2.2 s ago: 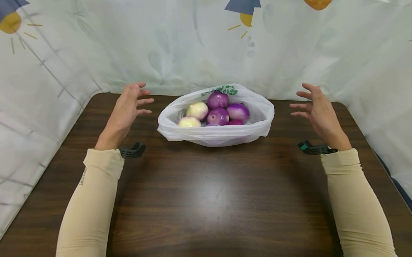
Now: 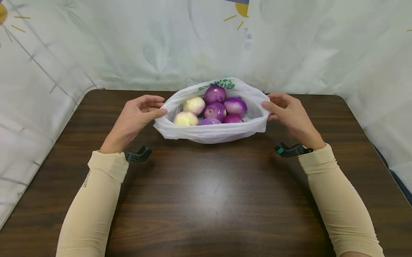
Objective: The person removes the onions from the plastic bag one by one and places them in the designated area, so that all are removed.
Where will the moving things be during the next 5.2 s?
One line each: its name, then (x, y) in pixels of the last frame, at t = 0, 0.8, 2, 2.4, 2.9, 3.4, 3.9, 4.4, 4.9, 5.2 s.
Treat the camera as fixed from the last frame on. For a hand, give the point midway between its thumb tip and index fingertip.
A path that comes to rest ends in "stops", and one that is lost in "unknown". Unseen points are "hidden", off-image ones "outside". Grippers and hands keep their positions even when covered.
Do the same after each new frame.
white plastic bag: (212, 114) (213, 114) (214, 115) (215, 115) (216, 122) (216, 127) stops
left hand: (157, 105) (160, 111) (158, 111) (158, 113) (157, 121) (158, 125) (162, 111) (170, 111) (170, 114) (172, 116)
right hand: (260, 100) (260, 106) (259, 110) (260, 110) (264, 119) (265, 123) (267, 102) (240, 107) (217, 121) (214, 128)

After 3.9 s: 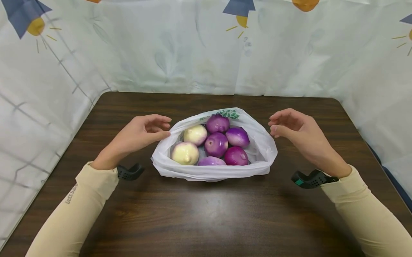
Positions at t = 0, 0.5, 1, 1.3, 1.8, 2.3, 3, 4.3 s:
left hand: (163, 128) (171, 128) (171, 131) (172, 133) (168, 129) stops
right hand: (266, 125) (237, 131) (214, 143) (211, 149) (206, 158) (205, 164) (204, 172) (202, 175)

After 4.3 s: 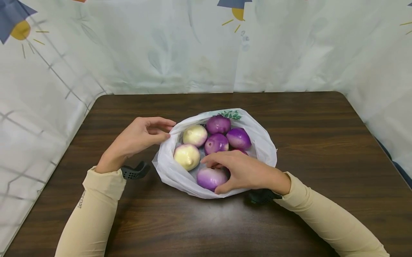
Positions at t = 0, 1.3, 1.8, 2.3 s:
light purple onion: (211, 178) (215, 167) (218, 158) (225, 144)
right hand: (203, 179) (207, 165) (213, 156) (224, 140)

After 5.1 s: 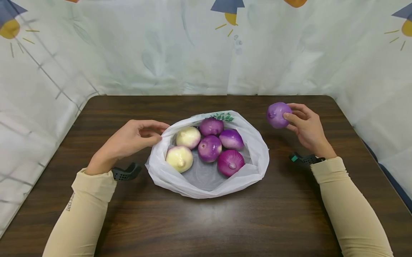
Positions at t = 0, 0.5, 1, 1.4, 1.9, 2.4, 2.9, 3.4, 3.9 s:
light purple onion: (279, 116) (278, 119) (275, 122) (274, 122) stops
right hand: (282, 110) (278, 113) (276, 116) (277, 116) (277, 117) (282, 115) (287, 113) (285, 111) (275, 113)

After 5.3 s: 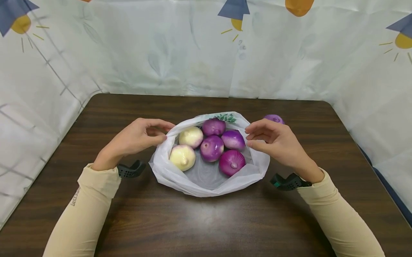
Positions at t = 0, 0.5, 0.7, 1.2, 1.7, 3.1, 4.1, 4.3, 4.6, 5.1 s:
dark magenta onion: (232, 163) (232, 163) (232, 163) (232, 163) (232, 164) (227, 171) (236, 157) (239, 153) (244, 147) (252, 137)
right hand: (243, 140) (230, 151) (230, 153) (228, 158) (228, 162) (224, 172) (236, 157) (240, 154) (245, 148) (254, 138)

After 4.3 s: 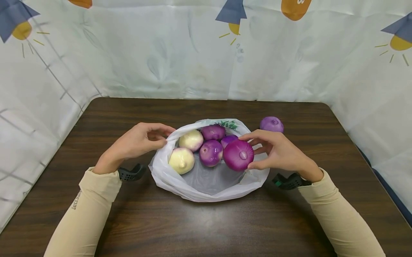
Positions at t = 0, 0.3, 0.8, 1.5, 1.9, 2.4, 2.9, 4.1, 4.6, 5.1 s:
dark magenta onion: (238, 155) (243, 149) (251, 139) (268, 124) (276, 118) (286, 114) (292, 115) (294, 124) stops
right hand: (239, 156) (244, 149) (253, 140) (270, 124) (279, 118) (290, 114) (295, 114) (295, 122) (292, 124) (292, 124)

